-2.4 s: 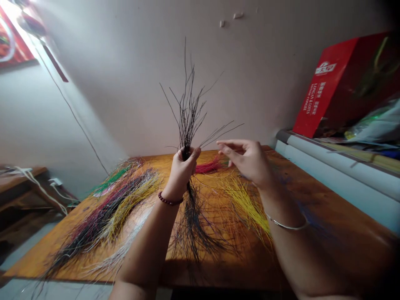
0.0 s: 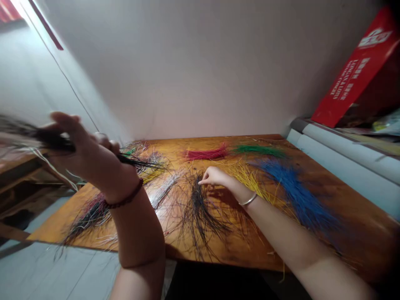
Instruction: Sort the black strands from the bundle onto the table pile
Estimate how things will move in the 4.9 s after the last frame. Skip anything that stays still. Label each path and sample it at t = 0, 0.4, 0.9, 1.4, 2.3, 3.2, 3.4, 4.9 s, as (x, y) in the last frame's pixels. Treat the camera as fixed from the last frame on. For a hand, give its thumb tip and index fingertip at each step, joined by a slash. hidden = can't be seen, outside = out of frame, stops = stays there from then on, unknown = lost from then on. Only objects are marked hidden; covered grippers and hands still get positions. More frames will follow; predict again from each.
bundle of black strands: hidden (161, 125) (202, 135) (128, 128) (99, 137) (107, 135) (118, 131) (212, 134)
single thin dark strand: hidden hidden hidden (277, 115) (280, 126) (219, 162) (227, 175) hidden
right hand: (202, 185)/(208, 187) (233, 142)/(231, 143) (244, 124)/(241, 131) (301, 100)/(292, 111) (283, 118)/(285, 121) (217, 163)/(223, 168) (224, 177)/(232, 178) (229, 135)/(226, 134)

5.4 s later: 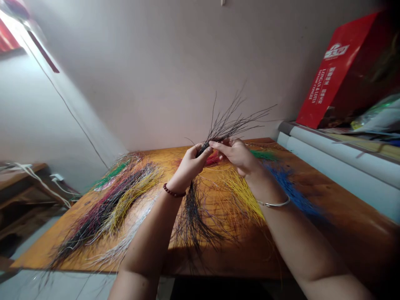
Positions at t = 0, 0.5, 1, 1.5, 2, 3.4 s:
left hand: (216, 147)/(212, 153) (219, 150)/(218, 153) (215, 149)/(211, 157) (210, 154)/(209, 154) stops
right hand: (209, 144)/(209, 147) (211, 148)/(206, 141) (212, 159)/(211, 157) (214, 157)/(208, 145) (214, 155)/(210, 151) (208, 148)/(209, 150)

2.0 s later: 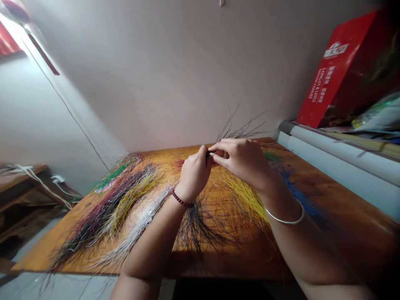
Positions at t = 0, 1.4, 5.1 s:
bundle of black strands: (208, 154) (208, 152) (112, 144)
left hand: (211, 156)/(210, 156) (213, 155)/(211, 155) (111, 135)/(123, 139)
right hand: (214, 155)/(210, 152) (208, 149)/(209, 151) (192, 192)/(191, 187)

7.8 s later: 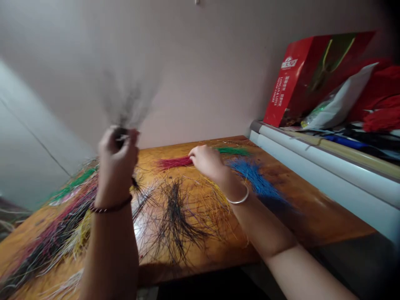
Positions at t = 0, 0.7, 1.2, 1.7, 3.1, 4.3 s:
bundle of black strands: (120, 136) (170, 148) (179, 146) stops
left hand: (141, 138)/(145, 143) (187, 146)/(178, 156) (183, 141)/(179, 152) (187, 142)/(179, 152) (187, 141)/(182, 153) (189, 143)/(186, 153)
right hand: (190, 158)/(188, 158) (184, 144)/(183, 141) (184, 140)/(185, 144) (185, 138)/(187, 142) (193, 139)/(193, 139) (188, 137)/(189, 139)

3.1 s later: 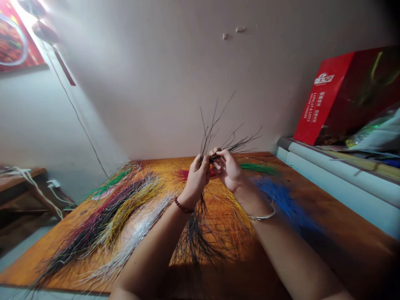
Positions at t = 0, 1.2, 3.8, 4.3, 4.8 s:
small bunch of black strands: (222, 152) (227, 154) (247, 153) (240, 198) (193, 215)
right hand: (217, 153)/(217, 152) (212, 151)/(212, 152) (237, 147)/(243, 153) (228, 195)/(238, 202) (188, 207)/(196, 213)

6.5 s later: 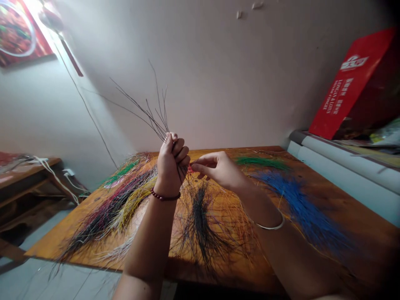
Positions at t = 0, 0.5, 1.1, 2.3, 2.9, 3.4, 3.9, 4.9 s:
bundle of black strands: (169, 141) (133, 139) (156, 137) (204, 144) (200, 146) (201, 148) stops
curled black strand: (189, 169) (233, 134) hidden hidden hidden hidden hidden hidden
left hand: (171, 132)/(176, 141) (134, 128)/(138, 140) (165, 128)/(168, 138) (206, 141)/(208, 151) (211, 142)/(208, 151) (216, 144)/(211, 150) stops
right hand: (189, 167)/(190, 168) (241, 138)/(240, 140) (272, 147)/(275, 144) (216, 139)/(212, 141) (223, 134)/(215, 138) (223, 135)/(217, 134) (221, 138)/(215, 139) (215, 140)/(215, 146)

